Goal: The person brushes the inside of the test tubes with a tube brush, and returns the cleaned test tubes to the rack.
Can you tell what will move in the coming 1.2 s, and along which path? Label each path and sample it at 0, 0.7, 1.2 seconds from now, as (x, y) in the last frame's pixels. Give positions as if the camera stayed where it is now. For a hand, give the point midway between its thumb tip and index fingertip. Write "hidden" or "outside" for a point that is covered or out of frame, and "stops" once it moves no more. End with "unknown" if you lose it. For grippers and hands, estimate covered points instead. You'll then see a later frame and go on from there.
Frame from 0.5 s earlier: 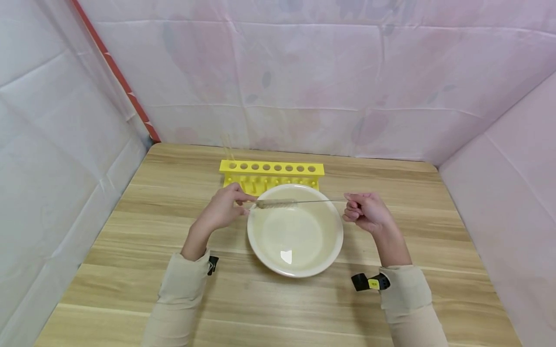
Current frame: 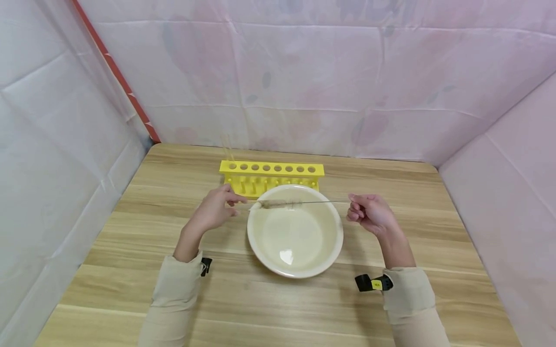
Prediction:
clear glass test tube: (239, 204) (224, 172) hidden
wire-handled tube brush: (309, 202) (324, 210) hidden
left hand: (248, 209) (228, 181) unknown
right hand: (367, 204) (381, 213) unknown

